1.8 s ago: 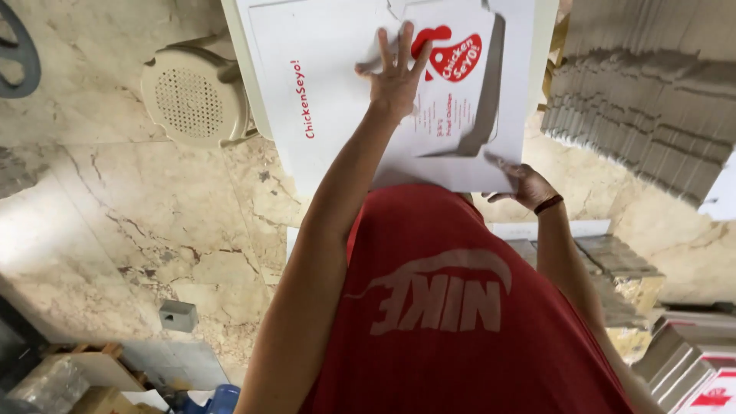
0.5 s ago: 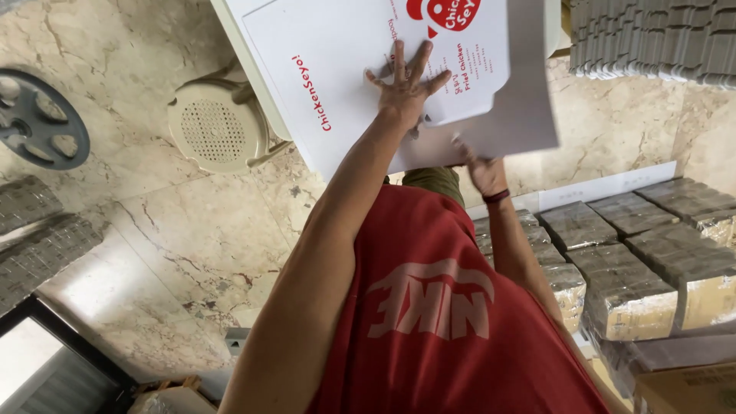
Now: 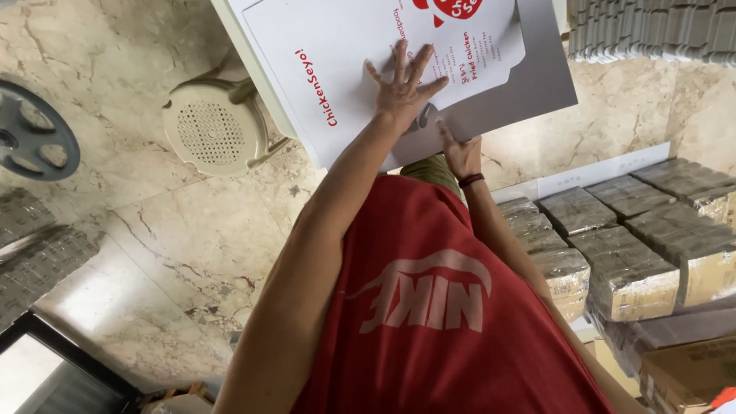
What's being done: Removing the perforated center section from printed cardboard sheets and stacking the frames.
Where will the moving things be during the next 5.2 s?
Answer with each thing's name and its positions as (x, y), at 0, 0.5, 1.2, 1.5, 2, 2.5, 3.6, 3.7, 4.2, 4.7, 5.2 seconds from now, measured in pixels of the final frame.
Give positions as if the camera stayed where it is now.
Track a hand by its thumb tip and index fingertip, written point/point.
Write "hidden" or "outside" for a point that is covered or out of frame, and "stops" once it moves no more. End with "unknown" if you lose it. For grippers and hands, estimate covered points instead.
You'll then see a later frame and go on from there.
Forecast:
printed cardboard box blank: (389, 52) (380, 61) (385, 68) (397, 61) (418, 42) (367, 98) (406, 78) (406, 79) (399, 76) (391, 71) (394, 66)
white cardboard frame: (541, 80) (536, 121) (480, 125) (501, 108) (520, 88) (461, 88) (517, 106) (518, 109) (528, 67) (525, 42) (530, 29)
left hand: (403, 115)/(447, 77) (388, 100)/(442, 75) (350, 119)/(397, 106) (342, 117)/(391, 106) (334, 42)/(318, 7) (320, 168)/(310, 166) (361, 182)/(344, 171) (335, 176)/(313, 168) (314, 185)/(297, 171) (473, 71)/(496, 21) (473, 85)/(487, 32)
right hand: (439, 124)/(445, 124) (440, 156)/(435, 144) (399, 153)/(401, 144) (412, 142)/(410, 140) (443, 136)/(443, 137) (443, 128)/(461, 104) (516, 69)/(522, 69) (510, 67)/(523, 64) (525, 24)/(526, 19) (514, 10)/(524, 22) (522, 73)/(524, 72)

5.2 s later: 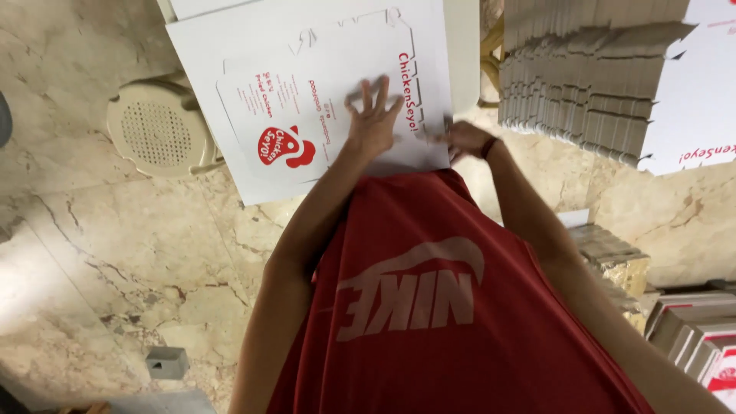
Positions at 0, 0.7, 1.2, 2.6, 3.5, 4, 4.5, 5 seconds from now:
printed cardboard box blank: (320, 106) (318, 99) (319, 98) (312, 92) (318, 93) (320, 92) (317, 93) (313, 82)
white cardboard frame: (435, 98) (432, 93) (432, 96) (425, 111) (429, 107) (427, 63) (422, 53) (433, 52)
left hand: (390, 134)/(404, 92) (395, 129)/(414, 84) (406, 134)/(407, 78) (347, 145)/(389, 122) (296, 134)/(283, 100) (262, 164)/(243, 160) (248, 160)/(223, 157) (238, 178)/(195, 169)
right hand: (422, 132)/(434, 131) (429, 126)/(431, 140) (424, 141)/(439, 164) (386, 150)/(381, 170) (411, 143)/(401, 169) (416, 93)/(444, 82) (411, 75)/(432, 61) (425, 85)/(442, 72)

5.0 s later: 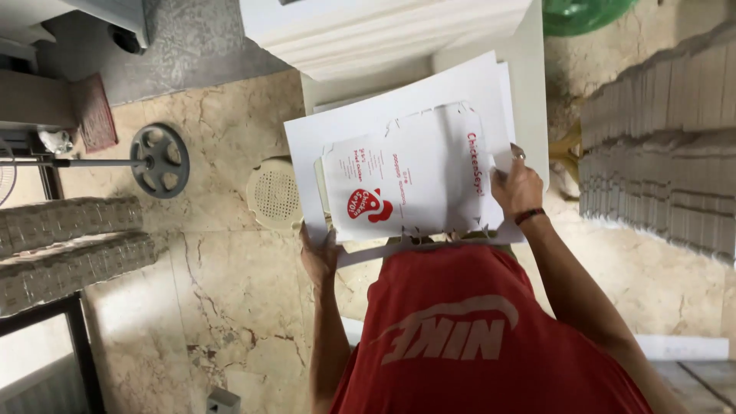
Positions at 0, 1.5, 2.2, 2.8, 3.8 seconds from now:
printed cardboard box blank: (403, 175) (403, 175) (403, 175) (398, 161) (647, 159)
white cardboard frame: (497, 144) outside outside stops
left hand: (333, 228)/(305, 217) (305, 21)/outside (319, 42)/outside (360, 203)/(330, 192) (523, 89)/(548, 43)

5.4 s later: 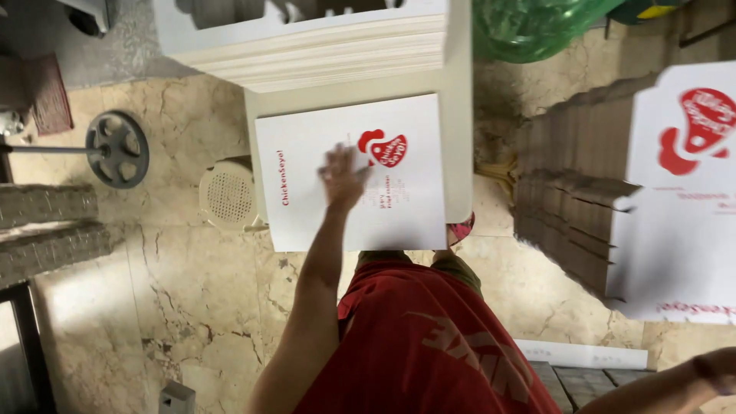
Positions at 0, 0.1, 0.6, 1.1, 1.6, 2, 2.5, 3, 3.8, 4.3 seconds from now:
printed perforated cardboard sheet: (354, 173) (351, 176) (359, 183) (353, 181) (349, 177) (348, 174) (335, 172) (335, 179) (335, 186) (338, 189)
left hand: (369, 167)/(352, 145) (326, 164)/(301, 150) (288, 134)/(280, 123) (285, 132)/(273, 124) (287, 131)/(275, 124) (278, 128)/(268, 118) (404, 115)/(418, 105) (297, 161)/(269, 138) (394, 212)/(385, 167) (367, 197)/(387, 157)

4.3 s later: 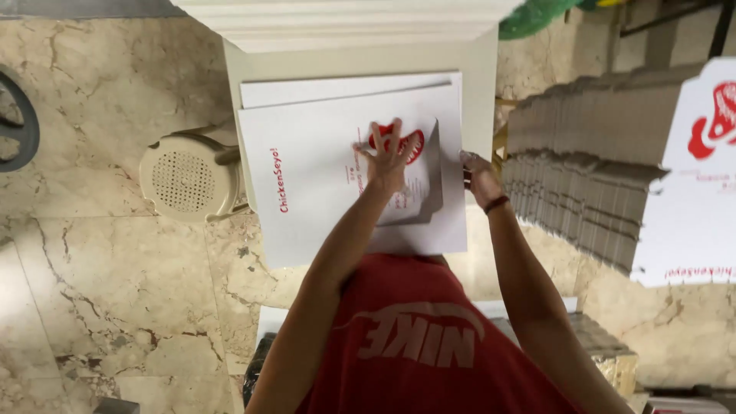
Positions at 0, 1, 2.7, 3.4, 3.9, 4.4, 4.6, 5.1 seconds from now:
printed perforated cardboard sheet: (354, 173) (360, 163) (352, 172) (359, 178) (359, 189) (361, 195) (360, 192) (357, 199)
left hand: (394, 182)/(417, 137) (374, 170)/(392, 126) (354, 211)/(389, 176) (332, 197)/(376, 189) (320, 201)/(348, 175) (319, 240)/(352, 219) (315, 226)/(350, 206) (310, 217)/(353, 205)
right hand: (462, 153)/(454, 154) (408, 90)/(419, 111) (398, 243)/(395, 238) (372, 247)/(353, 233) (384, 236)/(381, 229) (334, 255)/(333, 246) (334, 250)/(335, 251) (325, 254)/(321, 247)

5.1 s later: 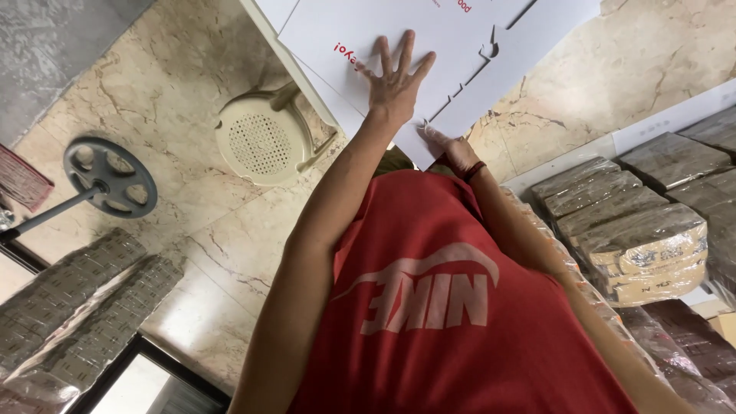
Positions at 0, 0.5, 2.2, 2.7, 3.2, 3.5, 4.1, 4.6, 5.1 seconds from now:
printed perforated cardboard sheet: (435, 40) (443, 10) (415, 41) outside outside outside outside outside outside
left hand: (389, 96)/(432, 54) (383, 86)/(411, 23) (490, 156)/(490, 147) (360, 142)/(333, 136) (444, 53)/(418, 29) outside (515, 12)/outside outside outside
right hand: (426, 127)/(417, 127) (427, 130)/(416, 124) (545, 47)/(551, 37) outside outside outside outside outside/(578, 7) outside/(568, 21)

